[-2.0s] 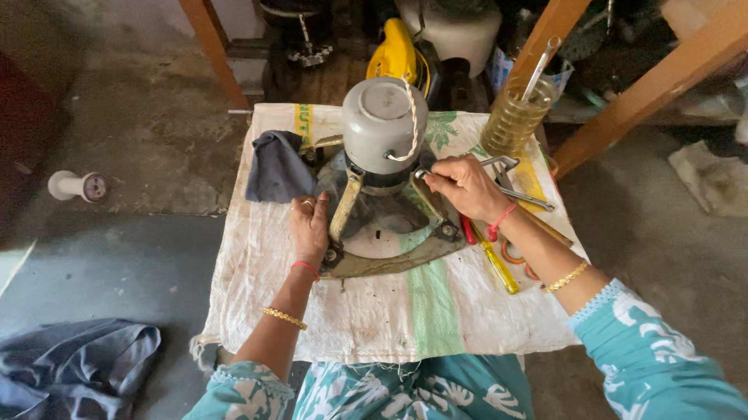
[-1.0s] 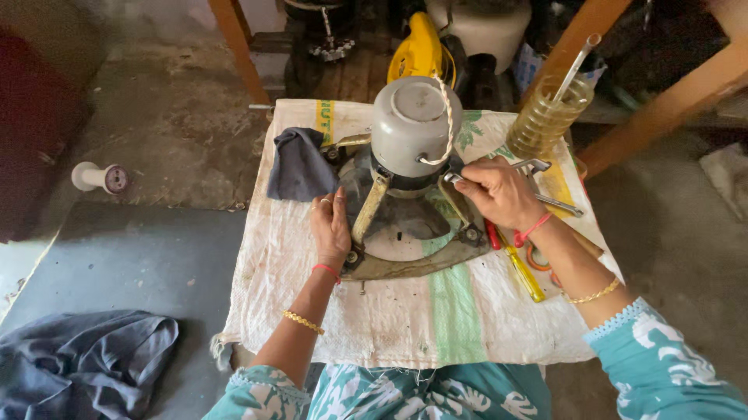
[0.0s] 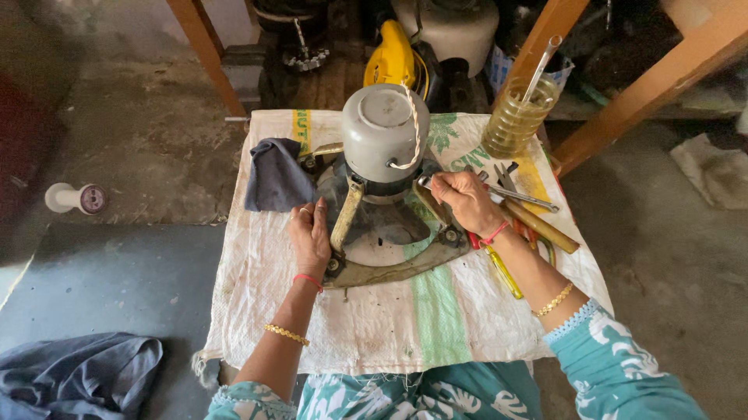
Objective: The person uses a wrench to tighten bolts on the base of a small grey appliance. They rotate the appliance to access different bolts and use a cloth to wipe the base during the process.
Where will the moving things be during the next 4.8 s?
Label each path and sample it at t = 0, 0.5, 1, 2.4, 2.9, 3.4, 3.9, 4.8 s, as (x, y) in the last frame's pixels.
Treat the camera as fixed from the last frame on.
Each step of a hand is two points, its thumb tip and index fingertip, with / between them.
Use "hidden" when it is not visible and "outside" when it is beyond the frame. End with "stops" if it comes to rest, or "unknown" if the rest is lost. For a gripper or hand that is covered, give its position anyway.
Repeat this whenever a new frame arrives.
grey fan motor with metal frame: (383, 187) (383, 187) (383, 187) (379, 186) (380, 185) (383, 183) (380, 185) (368, 185)
silver offset ring wrench: (465, 191) (465, 200) (459, 187) (496, 244) (497, 244) (499, 244) (499, 247) (489, 186)
small dark blue-grey cloth: (277, 177) (277, 177) (277, 177) (277, 177) (267, 177) (261, 226) (269, 224) (269, 224)
left hand: (320, 202)/(319, 215) (320, 201)/(318, 214) (319, 202)/(318, 212) (320, 179)/(309, 169) (306, 187)/(302, 167) (295, 191)/(284, 191) (343, 155)/(346, 147) (331, 185)/(325, 176)
right hand: (433, 179)/(441, 199) (439, 189)/(438, 199) (434, 177)/(447, 190) (435, 226)/(460, 219) (438, 224)/(464, 217) (440, 223)/(466, 218) (436, 224)/(454, 221) (441, 169)/(448, 159)

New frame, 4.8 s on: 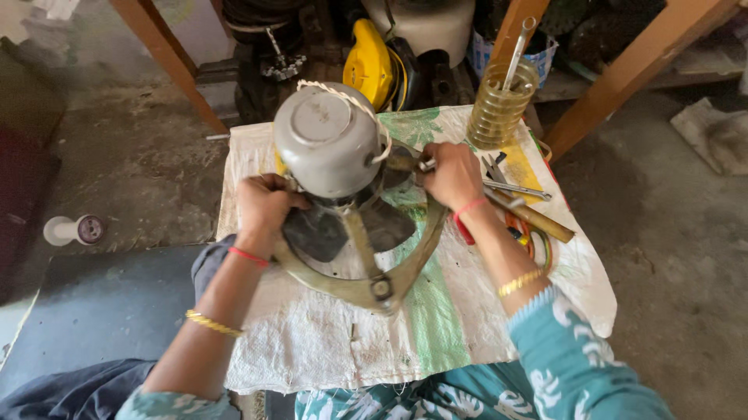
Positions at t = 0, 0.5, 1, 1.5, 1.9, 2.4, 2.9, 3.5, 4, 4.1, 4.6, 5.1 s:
silver offset ring wrench: (470, 184) (464, 183) (465, 207) (481, 219) (519, 188) (431, 208) (440, 206) (427, 216) (406, 235) (402, 236) (400, 237) (405, 232)
small dark blue-grey cloth: (215, 268) (215, 268) (222, 302) (320, 286) (502, 236) (501, 226) stops
left hand: (304, 199)/(296, 190) (314, 207)/(302, 200) (257, 272)/(226, 264) (292, 261)/(298, 235) (505, 274)/(478, 228) (258, 218)/(261, 206) (266, 217)/(274, 214) stops
right hand: (418, 172)/(424, 159) (413, 173)/(418, 147) (425, 188)/(437, 184) (482, 167)/(480, 180) (498, 169)/(498, 173) (381, 226)/(389, 222) (380, 225)/(387, 223) (379, 222)/(384, 221) (382, 224)/(383, 236) (379, 221)/(379, 235) (376, 221)/(387, 229) (379, 226)/(389, 232)

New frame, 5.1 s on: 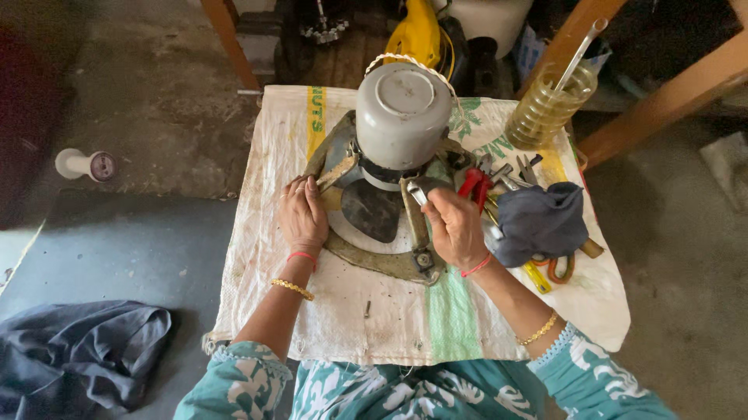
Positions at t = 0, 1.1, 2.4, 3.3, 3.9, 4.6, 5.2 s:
silver offset ring wrench: (455, 212) (478, 215) (482, 230) stops
left hand: (311, 181)/(313, 181) (311, 183)/(313, 182) (309, 183)/(314, 183) (311, 180)/(315, 180) (311, 178)/(321, 183) (413, 184)/(365, 92) (403, 178)/(427, 84)
right hand: (426, 204)/(433, 212) (424, 197)/(439, 210) (404, 178)/(418, 193) (407, 174)/(421, 195) (397, 169)/(424, 175) (409, 176)/(431, 178) (408, 182)/(430, 178)

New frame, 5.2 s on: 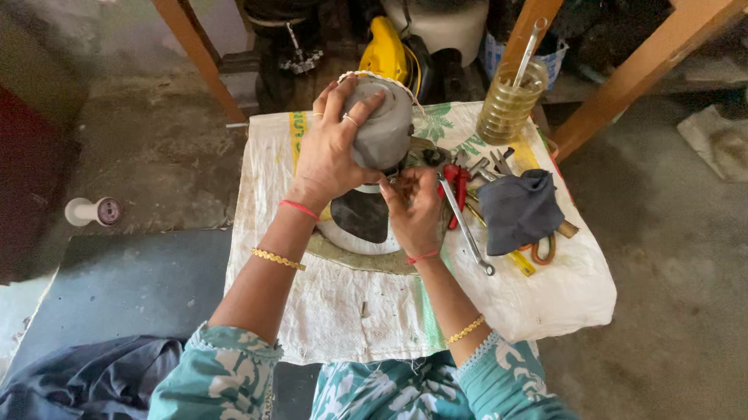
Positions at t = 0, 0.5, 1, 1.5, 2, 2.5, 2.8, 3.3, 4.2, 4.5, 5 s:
silver offset ring wrench: (463, 223) (463, 223) (463, 213) (460, 196) (471, 179) (449, 212) (441, 208) (474, 184) (467, 162) (466, 155) (456, 188)
right hand: (383, 185)/(403, 179) (386, 183)/(396, 187) (438, 181)/(450, 188) (449, 197)/(445, 192) (435, 194)/(431, 192) (417, 196)/(415, 204) (423, 202)/(420, 207) (440, 195)/(434, 195) (428, 195)/(432, 192) stops

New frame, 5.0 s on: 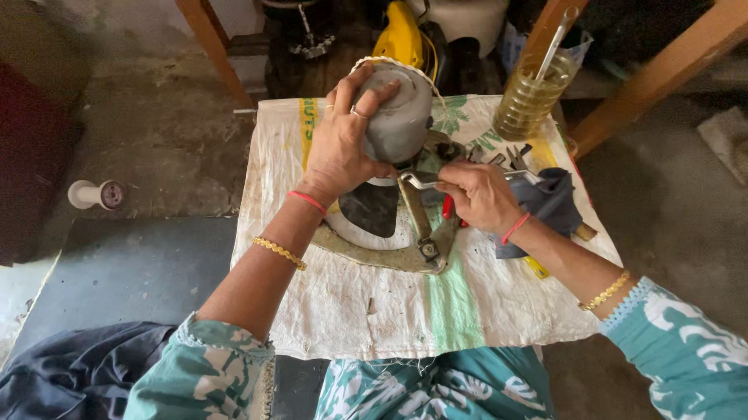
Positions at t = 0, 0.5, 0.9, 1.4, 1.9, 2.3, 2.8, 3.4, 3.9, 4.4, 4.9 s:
silver offset ring wrench: (473, 181) (502, 184) (491, 168) (489, 142) (469, 173) (443, 193) (481, 186) (489, 161) (488, 155) (476, 169) (445, 203)
right hand: (439, 186)/(445, 182) (460, 193)/(462, 187) (451, 190)/(448, 188) (445, 181)/(449, 178) (434, 185)/(446, 182) (426, 188)/(429, 193) (442, 195)/(453, 193) (436, 189)/(448, 184) (446, 190)/(446, 185) (427, 187)/(442, 188) (422, 192)/(428, 204)

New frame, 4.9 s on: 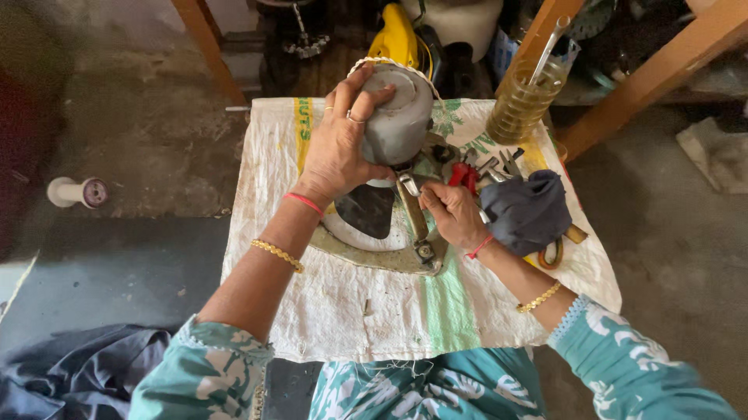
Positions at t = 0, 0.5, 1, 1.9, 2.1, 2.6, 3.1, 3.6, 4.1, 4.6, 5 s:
silver offset ring wrench: (444, 203) (527, 202) (510, 201) (510, 201) (510, 201) (510, 201) (510, 201) (510, 201) (503, 198) (499, 204) (477, 210)
red-handled pliers: (463, 178) (463, 178) (463, 178) (449, 151) (444, 155) (487, 120) (490, 152) stops
left hand: (390, 182)/(392, 85) (369, 155)/(309, 101) (325, 134)/(331, 174) (349, 184)/(365, 208) (351, 184)/(364, 209) (353, 190)/(367, 211) (305, 120)/(322, 141) (277, 128)/(298, 150) (388, 191)/(320, 140) (458, 113)/(427, 41) (453, 123)/(420, 90)
right hand: (420, 192)/(426, 204) (488, 170)/(494, 171) (410, 191)/(421, 199) (456, 123)/(471, 137) (435, 143)/(449, 141) (481, 131)/(497, 127) (447, 164)/(439, 182) (452, 126)/(439, 169) (466, 175)/(474, 159) (470, 192)/(479, 179) (439, 204)/(441, 196)

